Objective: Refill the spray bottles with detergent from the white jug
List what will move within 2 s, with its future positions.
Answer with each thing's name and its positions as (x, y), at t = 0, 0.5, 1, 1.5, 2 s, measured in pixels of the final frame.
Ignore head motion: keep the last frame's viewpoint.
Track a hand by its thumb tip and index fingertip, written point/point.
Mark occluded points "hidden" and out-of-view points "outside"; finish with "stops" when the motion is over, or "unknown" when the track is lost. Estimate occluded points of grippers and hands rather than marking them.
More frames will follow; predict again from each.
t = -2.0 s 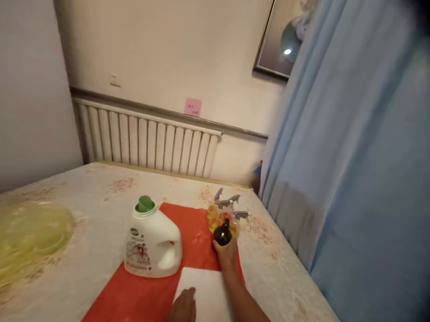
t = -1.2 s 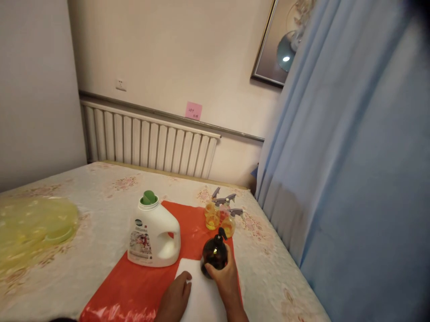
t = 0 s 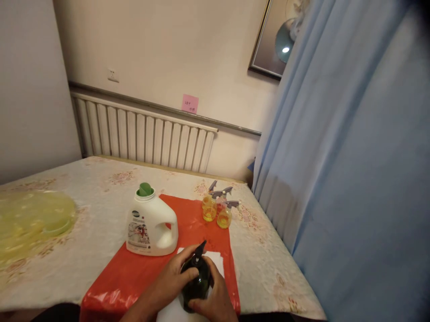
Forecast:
black pump head with tube: (199, 252) (194, 254) (192, 258) (196, 255) (186, 244)
left hand: (196, 273)/(203, 249) (195, 277)/(200, 255) (193, 275)/(196, 259) (193, 272)/(195, 260) (189, 251)/(190, 241)

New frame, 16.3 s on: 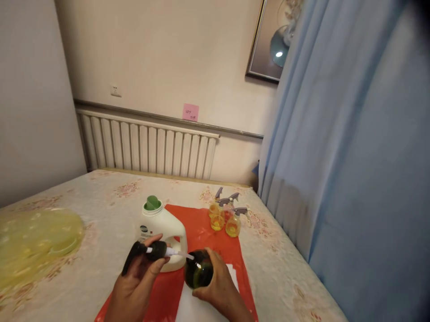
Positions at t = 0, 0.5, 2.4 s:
dark green round bottle: (199, 270) (198, 278) (195, 291)
black pump head with tube: (153, 251) (183, 258) (186, 258)
left hand: (164, 254)/(159, 236) (191, 266)/(193, 250) (191, 267)/(189, 252)
right hand: (196, 295)/(204, 248) (193, 307)/(202, 256) (188, 318)/(198, 266)

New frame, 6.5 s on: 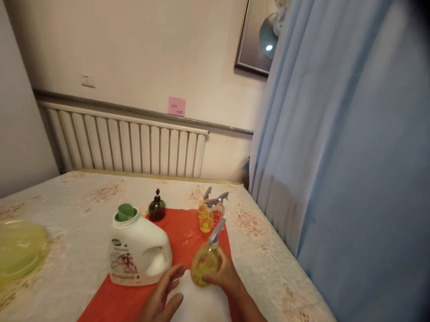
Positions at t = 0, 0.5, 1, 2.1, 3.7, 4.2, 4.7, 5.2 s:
clear yellow spray bottle: (205, 266) outside outside outside outside stops
grey trigger spray head with tube: (216, 233) (193, 280) (189, 279) (183, 286) (133, 292) (130, 277) (116, 284) (101, 284)
right hand: (201, 276)/(207, 247) outside/(193, 285) outside/(189, 291) outside/(188, 298) outside outside outside outside/(169, 321)

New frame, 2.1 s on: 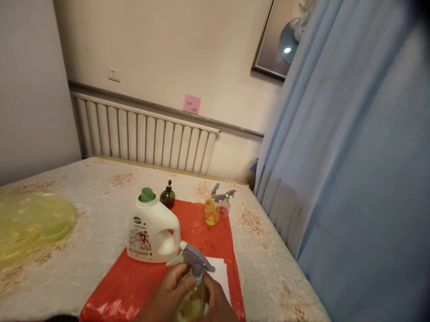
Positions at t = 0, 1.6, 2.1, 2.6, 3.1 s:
clear yellow spray bottle: (191, 303) (185, 308) stops
grey trigger spray head with tube: (195, 260) (159, 254) (154, 245) (144, 248) (133, 245)
left hand: (197, 275)/(201, 272) (179, 265)/(181, 246) (175, 249)/(173, 241) (172, 250)/(168, 252) (161, 249)/(158, 244)
right hand: outside/(196, 274) outside/(183, 290) outside/(184, 291) outside/(182, 293) outside/(182, 288)

